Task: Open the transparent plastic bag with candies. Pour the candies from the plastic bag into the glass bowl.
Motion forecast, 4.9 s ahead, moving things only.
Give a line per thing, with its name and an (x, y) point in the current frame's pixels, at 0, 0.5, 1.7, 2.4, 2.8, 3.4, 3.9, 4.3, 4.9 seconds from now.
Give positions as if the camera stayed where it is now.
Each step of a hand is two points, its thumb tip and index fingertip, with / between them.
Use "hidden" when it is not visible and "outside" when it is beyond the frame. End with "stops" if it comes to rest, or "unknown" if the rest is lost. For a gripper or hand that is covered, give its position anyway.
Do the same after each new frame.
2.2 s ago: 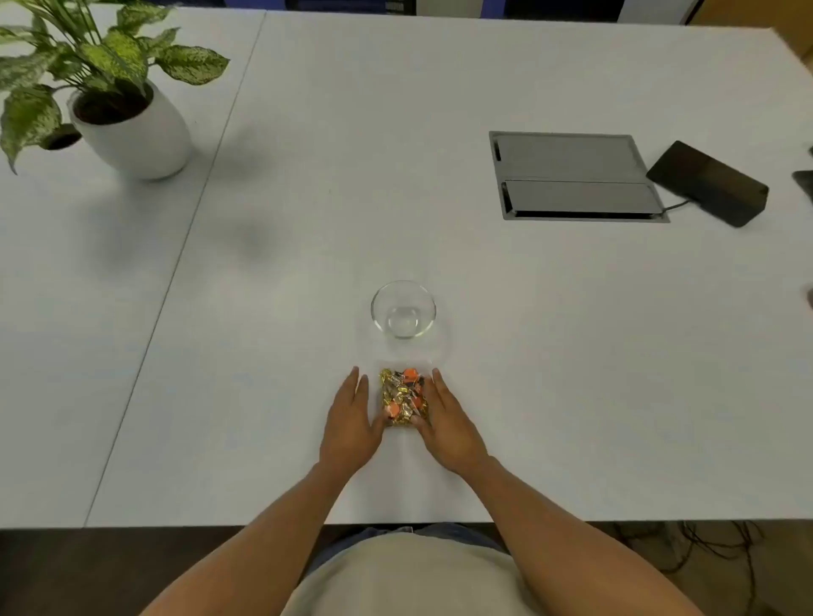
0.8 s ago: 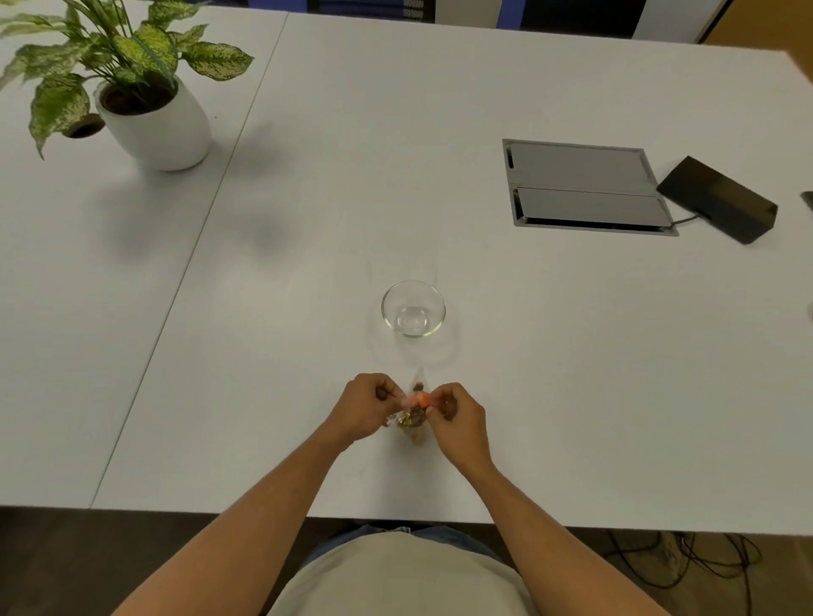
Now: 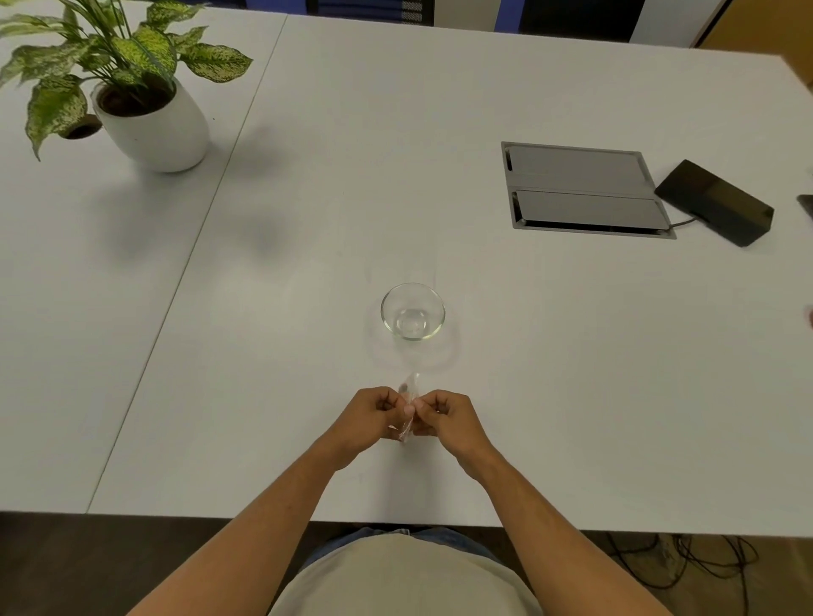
transparent plastic bag: (408, 409) (412, 402) (457, 338) (454, 304) (430, 294) (426, 292) (431, 288) (443, 323) (432, 358)
gold and orange wrapped candies: (405, 425) hidden (456, 360) (455, 315) (410, 316) stops
left hand: (414, 407)/(408, 417) (411, 399)/(406, 385) (428, 322)/(431, 312) (384, 322)/(384, 309) (386, 321)/(388, 308) (386, 323)/(387, 308) (391, 318)/(385, 306) (406, 320)/(400, 314) (401, 349)/(401, 330)
right hand: (415, 402)/(409, 412) (416, 398)/(420, 411) (471, 355)/(458, 347) (473, 302)/(474, 296) (437, 291)/(442, 278) (427, 302)/(442, 290) (455, 296)/(453, 296) (469, 341)/(468, 339) (452, 385)/(459, 373)

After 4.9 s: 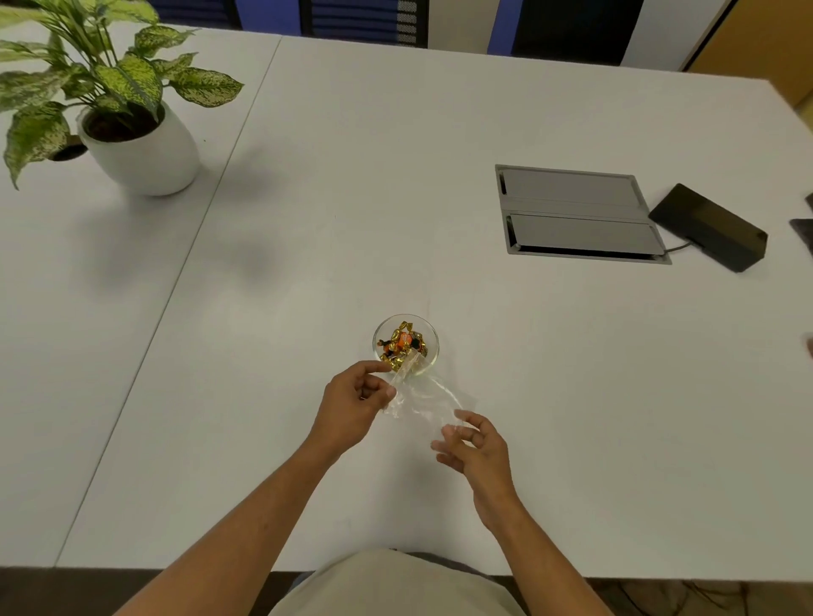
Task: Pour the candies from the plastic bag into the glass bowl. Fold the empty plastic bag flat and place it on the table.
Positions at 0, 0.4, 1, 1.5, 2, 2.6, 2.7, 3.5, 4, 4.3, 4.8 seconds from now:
transparent plastic bag: (424, 399) (430, 423) (425, 429) (419, 439) (415, 438) (414, 442) (414, 444) (411, 455) (407, 459) (405, 463) (406, 467)
left hand: (393, 390)/(392, 369) (395, 408)/(396, 388) (409, 411)/(410, 394) (389, 405)/(395, 405) (384, 400)/(392, 405) (388, 405)/(394, 410) (386, 403)/(393, 408) (393, 418)/(401, 419) (400, 425)/(405, 424) stops
right hand: (445, 426)/(453, 413) (475, 425)/(466, 421) (445, 411)/(445, 413) (448, 411)/(443, 412) (450, 403)/(444, 403) (446, 407)/(435, 414) (447, 404)/(434, 412) (427, 415)/(419, 417) (415, 423)/(409, 423) (411, 425)/(405, 425) (408, 426)/(401, 426)

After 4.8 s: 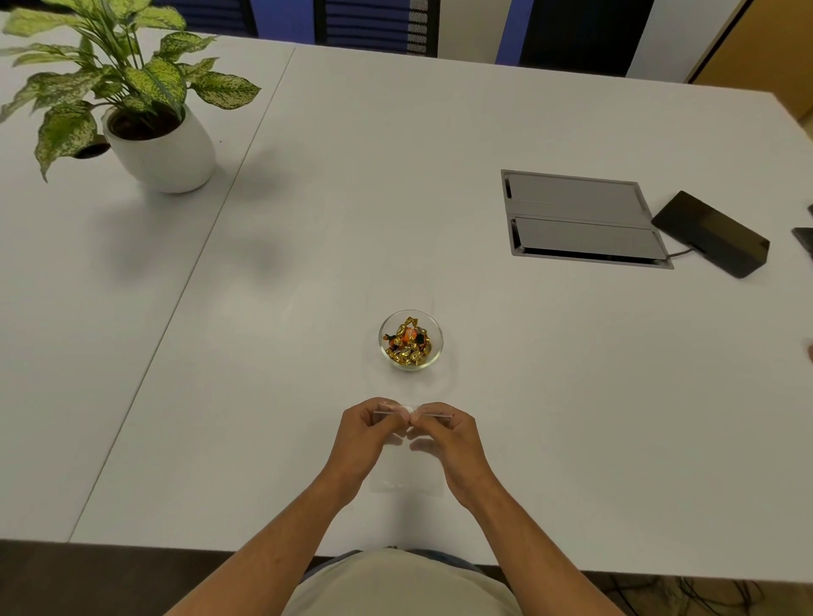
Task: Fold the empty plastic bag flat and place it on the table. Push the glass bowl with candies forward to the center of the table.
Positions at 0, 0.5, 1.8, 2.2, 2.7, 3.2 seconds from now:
transparent plastic bag: (409, 452) (409, 459) (409, 436) (406, 433) (406, 433) hidden
small glass bowl: (410, 340) (410, 340) (410, 340) (410, 340) (410, 313) (417, 206)
gold and orange wrapped candies: (408, 343) (408, 343) (408, 343) (408, 343) (408, 315) (416, 208)
left hand: (402, 411)/(411, 413) (400, 413)/(411, 414) (388, 401)/(377, 395) (380, 342)/(370, 331) (390, 309)/(381, 297) (397, 207)/(401, 200)
right hand: (412, 413)/(406, 412) (414, 413)/(407, 413) (437, 408)/(433, 401) (448, 361)/(450, 346) (436, 311)/(430, 296) (439, 204)/(434, 199)

